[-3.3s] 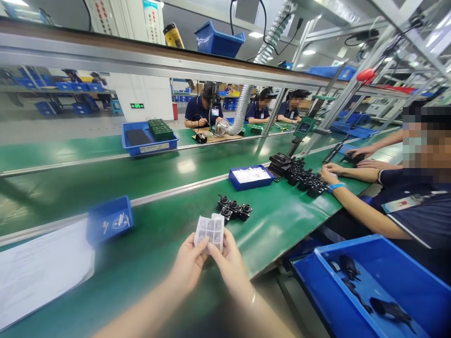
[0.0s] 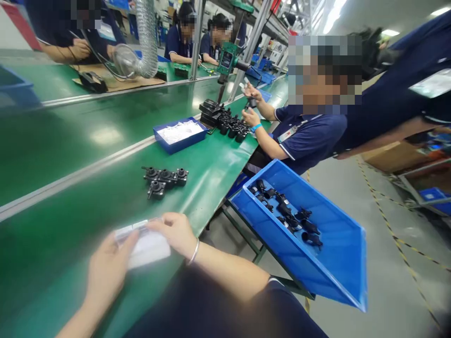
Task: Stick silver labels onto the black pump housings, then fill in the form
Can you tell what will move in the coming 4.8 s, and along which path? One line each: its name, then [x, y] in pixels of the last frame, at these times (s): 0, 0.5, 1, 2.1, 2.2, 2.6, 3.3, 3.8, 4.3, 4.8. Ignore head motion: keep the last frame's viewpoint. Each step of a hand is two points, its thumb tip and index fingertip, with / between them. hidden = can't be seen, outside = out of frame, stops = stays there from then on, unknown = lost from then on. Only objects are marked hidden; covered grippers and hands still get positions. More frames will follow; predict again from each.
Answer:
black pump housing: [156, 190] [156, 190] [156, 190] [156, 190] [156, 190] [156, 190] [120, 190] [104, 251] [118, 246] [118, 245]
small silver label: hidden hidden hidden hidden hidden [179, 211] [199, 227] [127, 262] [123, 253] [120, 256]
small silver label: hidden hidden hidden hidden hidden [209, 238] [233, 257] [175, 277] [163, 261] [158, 263]
right hand: [148, 225]/[154, 228] [159, 220]/[156, 210] [143, 222]/[150, 209] [130, 227]/[139, 227] [132, 229]/[141, 229] [179, 206]/[182, 210] [198, 221]/[202, 228] [130, 253]/[139, 256] [125, 245]/[139, 251] [122, 247]/[135, 253]

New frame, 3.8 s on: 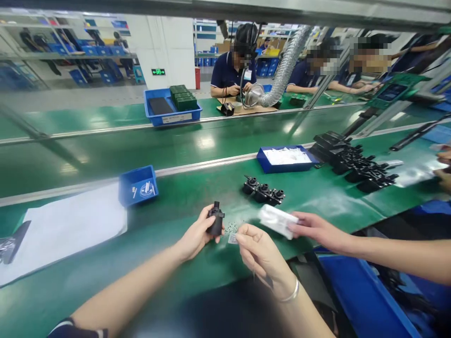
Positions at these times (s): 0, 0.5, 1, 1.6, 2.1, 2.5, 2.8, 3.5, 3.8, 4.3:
black pump housing: [216, 221] [220, 224] [221, 224] [221, 224] [221, 224] [221, 223] [221, 224] [214, 221] [215, 220] [185, 198]
small silver label: [233, 238] [224, 230] [221, 230] [222, 232] [222, 233] [221, 233] [223, 233] [212, 230] [215, 227] hidden
small silver label: hidden hidden [235, 253] [236, 255] [235, 254] [234, 254] [234, 254] [245, 254] [242, 251] [256, 242]
small silver label: [269, 281] [252, 259] [247, 258] [247, 260] [246, 259] [246, 260] [246, 259] [257, 261] [258, 264] [277, 265]
left hand: [216, 215]/[218, 206] [218, 218]/[220, 212] [218, 219]/[220, 211] [218, 219]/[221, 212] [219, 219]/[221, 212] [220, 221]/[222, 212] [222, 225]/[222, 212] [221, 221]/[220, 216] [219, 216]/[220, 214] unknown
right hand: [239, 234]/[239, 240] [228, 226]/[233, 237] [225, 226]/[230, 236] [225, 228]/[229, 238] [225, 228]/[230, 238] [226, 228]/[230, 237] [226, 228]/[230, 238] [238, 226]/[238, 232] [241, 228]/[240, 231] [262, 229]/[258, 229]

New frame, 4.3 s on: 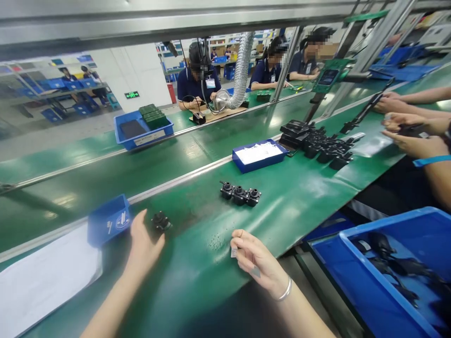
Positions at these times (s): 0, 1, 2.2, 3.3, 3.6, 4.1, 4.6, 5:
black pump housing: [228, 191] [207, 236] stops
small silver label: [234, 252] [234, 245] [209, 249] stops
small silver label: [256, 272] [262, 272] [235, 266] stops
right hand: [237, 236]/[236, 236] [237, 243]/[238, 235] [212, 245]/[224, 243] stops

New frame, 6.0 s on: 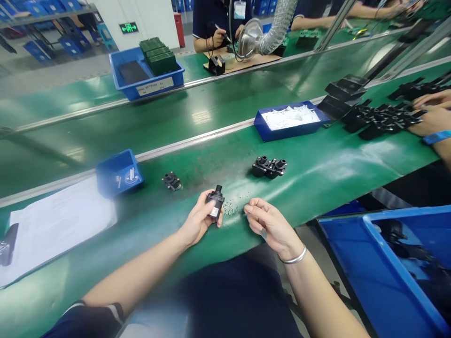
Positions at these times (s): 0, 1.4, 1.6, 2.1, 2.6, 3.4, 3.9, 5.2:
black pump housing: [215, 204] [161, 195] stops
black pump housing: [261, 166] [261, 166] [261, 168] [223, 207] [226, 209] [214, 202] [215, 203] [218, 204]
small silver label: [264, 234] [265, 220] [270, 223] [236, 220] [228, 219] [233, 217] [234, 215] [220, 214]
left hand: [217, 203]/[217, 194] [265, 186]/[257, 156] [270, 178]/[261, 159] [220, 203]/[222, 197] [220, 205]/[224, 198] [231, 217]/[215, 194] [231, 220]/[215, 194] [212, 200]/[217, 195]
right hand: [246, 206]/[252, 208] [271, 218]/[272, 205] [273, 220]/[276, 209] [242, 217]/[247, 208] [231, 215]/[238, 207] [238, 215]/[243, 211] [238, 215]/[241, 222] [223, 211]/[229, 219]

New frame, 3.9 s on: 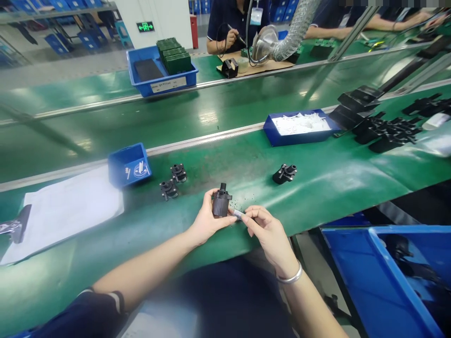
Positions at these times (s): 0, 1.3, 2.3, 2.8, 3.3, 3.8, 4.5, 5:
small silver label: [239, 215] [226, 212] [230, 207] [227, 210] stops
left hand: [236, 219]/[221, 192] [219, 198]/[224, 194] stops
right hand: [244, 215]/[246, 222] [230, 210]/[235, 218] [235, 205]/[238, 214] [233, 208]/[238, 217] [227, 210]/[234, 219] stops

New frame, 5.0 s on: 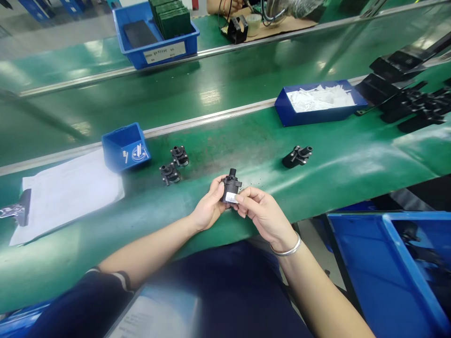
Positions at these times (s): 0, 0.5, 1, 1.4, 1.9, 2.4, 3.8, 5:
black pump housing: [180, 156] [180, 156] [180, 156] [180, 156] [180, 156] [180, 156] [180, 156] [234, 183]
black pump housing: [170, 173] [170, 173] [170, 173] [170, 173] [170, 173] [170, 173] [170, 173] [236, 196]
black pump housing: [231, 188] [231, 187] [231, 188] [231, 188] [229, 189] [230, 191] [164, 202] [237, 207]
left hand: [223, 183]/[230, 178] [223, 183]/[230, 178] [226, 185]/[231, 179] [231, 190]/[232, 180] [238, 197]/[232, 182] [224, 182]/[233, 185] [173, 198]/[163, 189] unknown
right hand: [237, 196]/[243, 205] [234, 196]/[240, 204] [235, 195]/[242, 204] [235, 196]/[243, 205] [252, 190]/[258, 203] [255, 189]/[255, 190] [205, 189]/[206, 151] [230, 216]/[236, 174]

